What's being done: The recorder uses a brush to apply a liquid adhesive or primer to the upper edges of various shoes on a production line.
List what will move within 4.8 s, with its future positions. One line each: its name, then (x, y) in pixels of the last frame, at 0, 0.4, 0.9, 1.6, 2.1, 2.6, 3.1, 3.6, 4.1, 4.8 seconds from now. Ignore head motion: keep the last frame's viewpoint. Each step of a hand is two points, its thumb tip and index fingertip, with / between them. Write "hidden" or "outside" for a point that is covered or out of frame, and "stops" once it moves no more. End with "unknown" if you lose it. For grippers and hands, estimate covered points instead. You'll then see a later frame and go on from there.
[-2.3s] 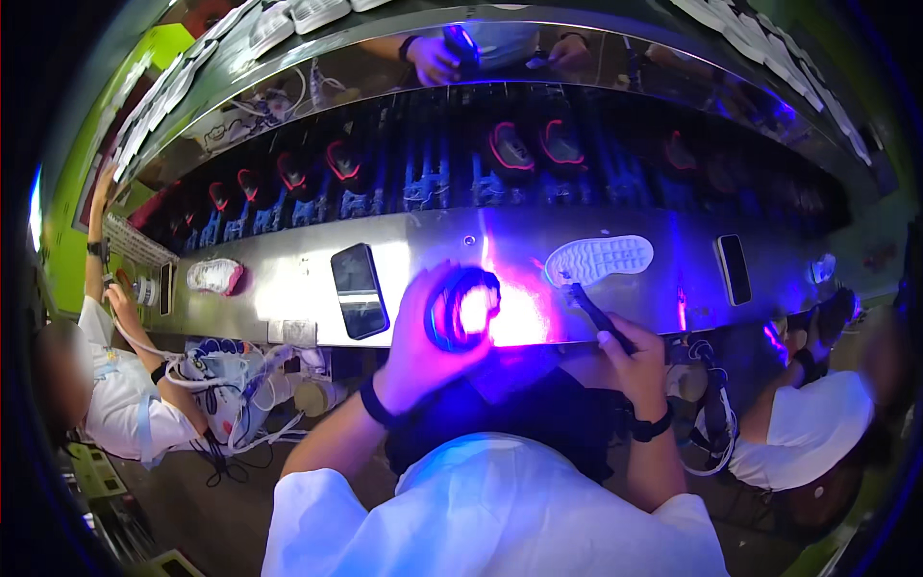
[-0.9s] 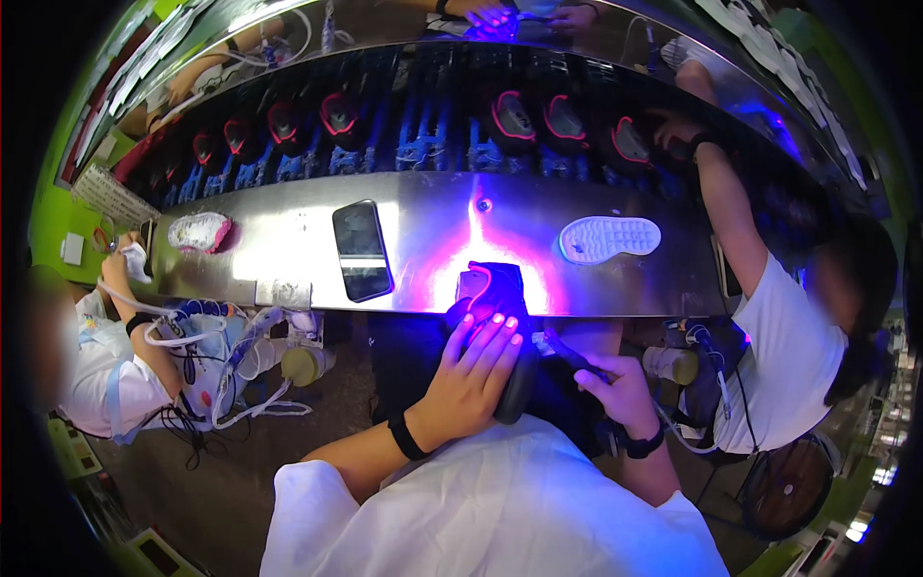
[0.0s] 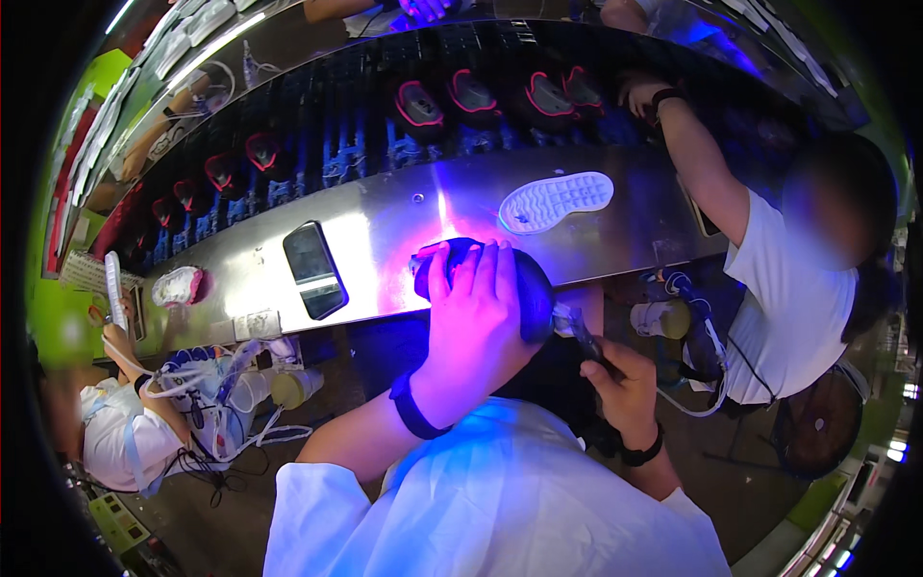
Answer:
black-handled glue brush: (586, 340) (585, 263) (578, 245) (580, 281) (573, 290) (614, 329) (624, 274) (629, 242) (599, 246) (604, 216)
black shoe upper with red trim: (487, 286) (467, 221) (472, 248) (509, 283) (503, 281) (494, 272) (513, 275) (514, 276) (507, 273) (556, 240)
left hand: (539, 319)/(506, 244) (532, 271)/(489, 187) (463, 308)/(456, 217) (520, 314)/(519, 275) (504, 296)/(500, 265) (497, 266)/(489, 243) (483, 245)/(511, 274) (476, 254)/(508, 265) (465, 270)/(525, 292) (534, 246)/(551, 232)
right hand: (581, 365)/(585, 340) (583, 284)/(586, 258) (581, 268)/(575, 245) (579, 303)/(577, 279) (576, 310)/(570, 287) (614, 351)/(611, 325) (638, 293)/(634, 262) (632, 264)/(625, 229) (618, 265)/(608, 229) (605, 238)/(607, 215)

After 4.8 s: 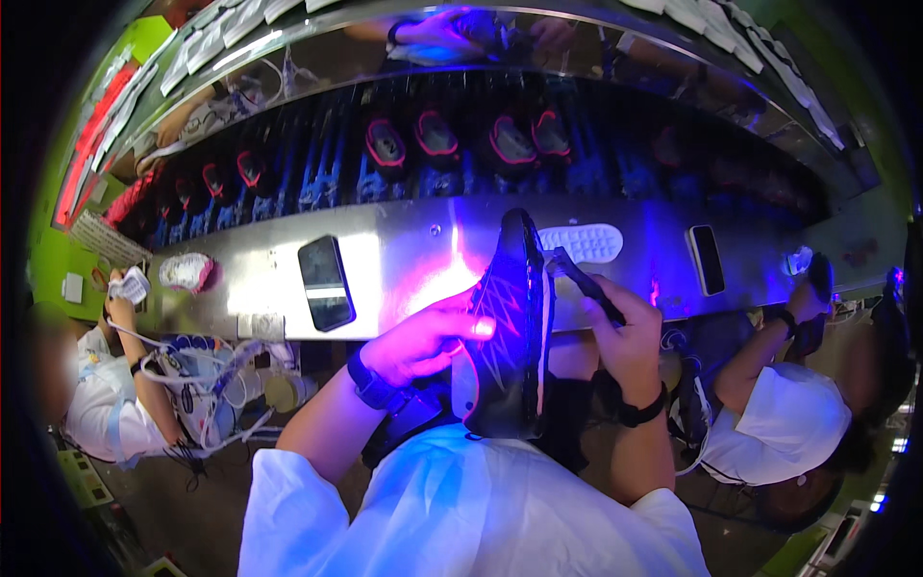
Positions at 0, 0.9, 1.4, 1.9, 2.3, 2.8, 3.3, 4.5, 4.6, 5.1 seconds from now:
black-handled glue brush: (587, 286) (640, 308) (617, 285) (630, 304) (616, 317) (549, 317) (554, 380) (600, 414) (607, 412) (648, 350)
black shoe upper with red trim: (508, 329) (275, 159) (290, 151) stops
black shoe upper with red trim: (436, 136) (436, 136) (436, 136) (443, 139) (486, 256) (485, 359) (492, 358) (536, 356) (544, 347) (563, 300)
left hand: (488, 326)/(519, 303) (325, 102)/(317, 89) (367, 122)/(360, 129) (433, 128)/(420, 127) (499, 297)/(473, 230) (508, 417)/(494, 370) (491, 408)/(498, 370) (561, 392)/(563, 328) (570, 384)/(571, 320) (601, 336)/(587, 259)
right hand: (583, 312)/(590, 285) (629, 339)/(633, 317) (610, 316)/(615, 290) (622, 329)/(628, 304) (610, 341)/(614, 309) (552, 336)/(552, 310) (554, 401)/(550, 371) (599, 436)/(588, 401) (599, 437)/(595, 404) (643, 371)/(648, 340)

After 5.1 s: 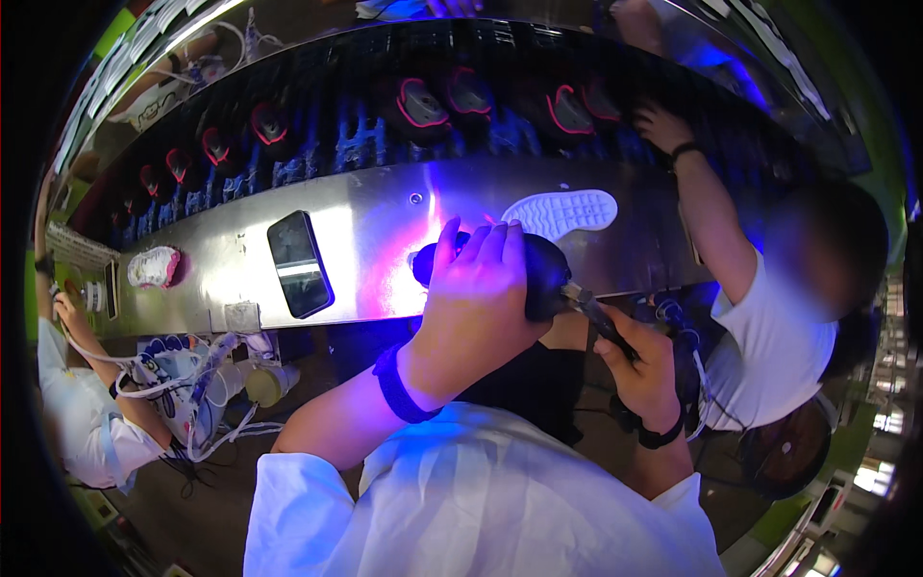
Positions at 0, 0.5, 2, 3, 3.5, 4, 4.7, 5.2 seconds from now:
black-handled glue brush: (600, 320) (576, 290) (575, 317) (615, 330) (606, 289) (582, 300) (563, 281) (620, 225)
black shoe upper with red trim: (498, 270) (494, 248) (512, 322) (509, 317) (502, 310) (490, 316) (506, 216) (545, 250)
left hand: (544, 308)/(518, 223) (469, 291)/(485, 200) (516, 336)/(510, 299) (474, 283)/(496, 290) (453, 289)/(503, 306) (451, 306)/(521, 324) (510, 274)/(488, 186) (509, 279)/(557, 291)
right hand: (596, 343)/(599, 308) (571, 300)/(569, 272) (575, 342)/(566, 307) (619, 353)/(612, 318) (617, 314)/(605, 274) (571, 326)/(564, 293) (568, 298)/(567, 271) (623, 250)/(625, 212)

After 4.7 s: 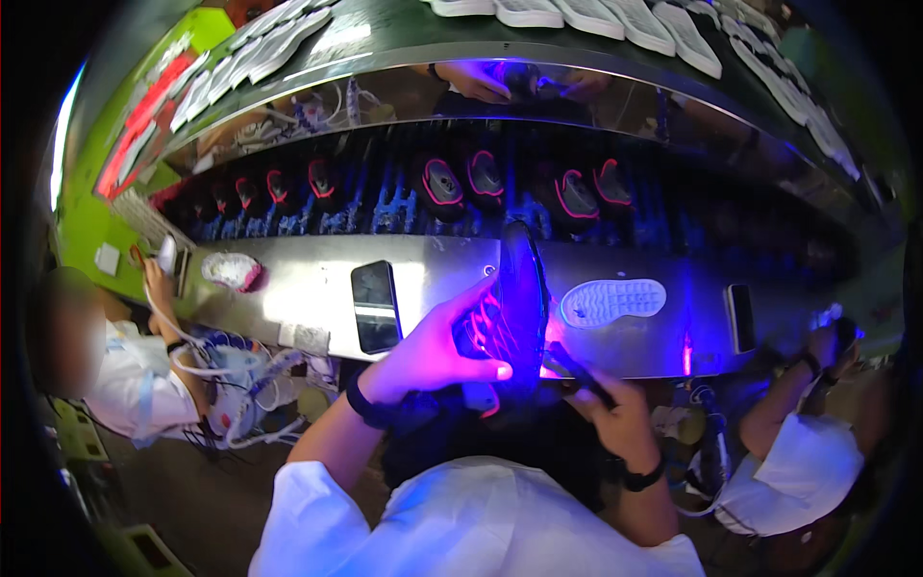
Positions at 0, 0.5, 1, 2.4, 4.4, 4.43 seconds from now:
black-handled glue brush: (580, 374) (628, 333) (624, 364) (660, 339) (603, 391) (602, 392)
black shoe upper with red trim: (509, 317) (537, 358) (548, 384) (351, 178) stops
black shoe upper with red trim: (485, 175) (485, 175) (485, 175) (485, 175) (536, 401) (537, 402)
left hand: (509, 370)/(506, 280) (510, 374)/(544, 396) (519, 395)/(555, 422) (440, 157)/(429, 155) (531, 449)/(543, 416) (531, 448)/(544, 416)
right hand: (582, 390)/(585, 364) (627, 358)/(635, 319) (623, 392)/(629, 354) (650, 370)/(659, 344) (603, 406)/(603, 387) (604, 407)/(603, 387)

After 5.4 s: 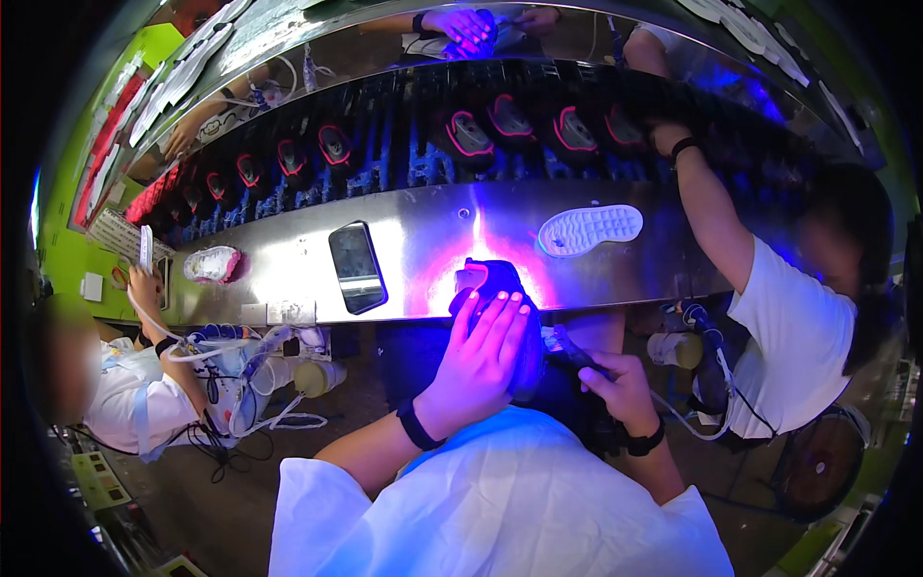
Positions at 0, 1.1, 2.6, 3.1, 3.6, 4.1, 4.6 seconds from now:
black-handled glue brush: (577, 355) (633, 282) (633, 287) (627, 325) (652, 345) (658, 306) (642, 281)
black shoe upper with red trim: (498, 320) (548, 259) (564, 304) (553, 305) (543, 290) (554, 307) (549, 302)
left hand: (516, 364)/(522, 309) (571, 282)/(555, 203) (578, 333)/(575, 285) (564, 317)/(562, 282) (560, 293)/(542, 263) (537, 274)/(552, 286) (514, 285)/(564, 311)
right hand: (580, 372)/(572, 356) (622, 303)/(628, 280) (636, 309)/(631, 289) (630, 348)/(623, 330) (656, 368)/(652, 345) (663, 329)/(662, 302) (649, 302)/(641, 271)

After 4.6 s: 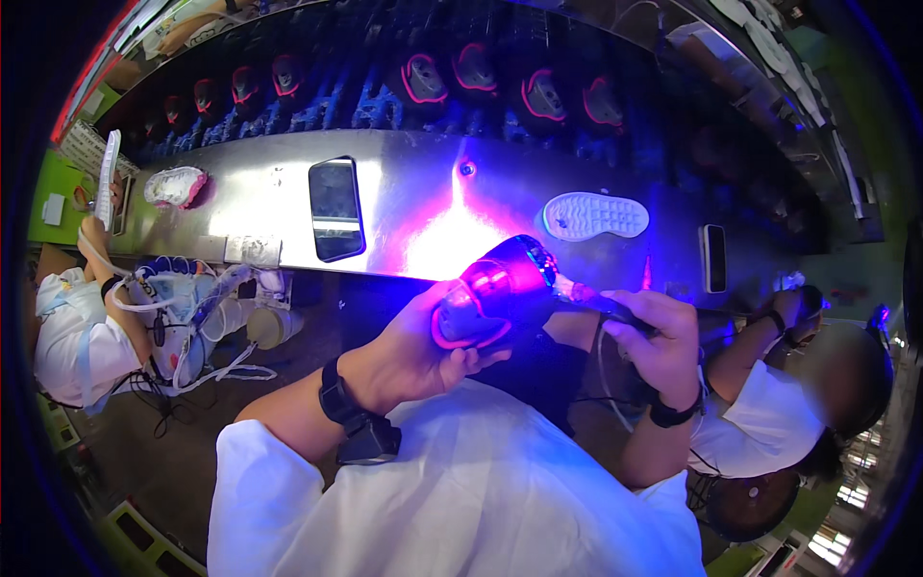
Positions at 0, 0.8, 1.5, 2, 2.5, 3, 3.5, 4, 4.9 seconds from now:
black-handled glue brush: (606, 304) (627, 255) (627, 284) (629, 273) (629, 320) (641, 294) (638, 297) (635, 281) (659, 302)
black shoe upper with red trim: (496, 294) (526, 260) (557, 284) (557, 296) (569, 260) (424, 104) (322, 51) (330, 71) hidden
black shoe upper with red trim: (423, 81) (423, 81) (423, 81) (423, 81) (423, 81) (423, 81) (423, 81) (424, 73) (566, 100)
left hand: (455, 274)/(508, 313) (515, 321)/(533, 229) (550, 343)/(559, 238) (547, 363)/(564, 259) (558, 335)/(564, 225) (425, 113)/(391, 83) (364, 44)/(351, 49) (415, 66)/(397, 61) (442, 72)/(451, 75)
right hand: (608, 329)/(607, 293) (623, 278)/(635, 239) (628, 315)/(638, 278) (628, 304)/(638, 270) (626, 338)/(631, 306) (632, 320)/(640, 294) (633, 324)/(644, 296) (627, 311)/(638, 281) (652, 321)/(661, 298)

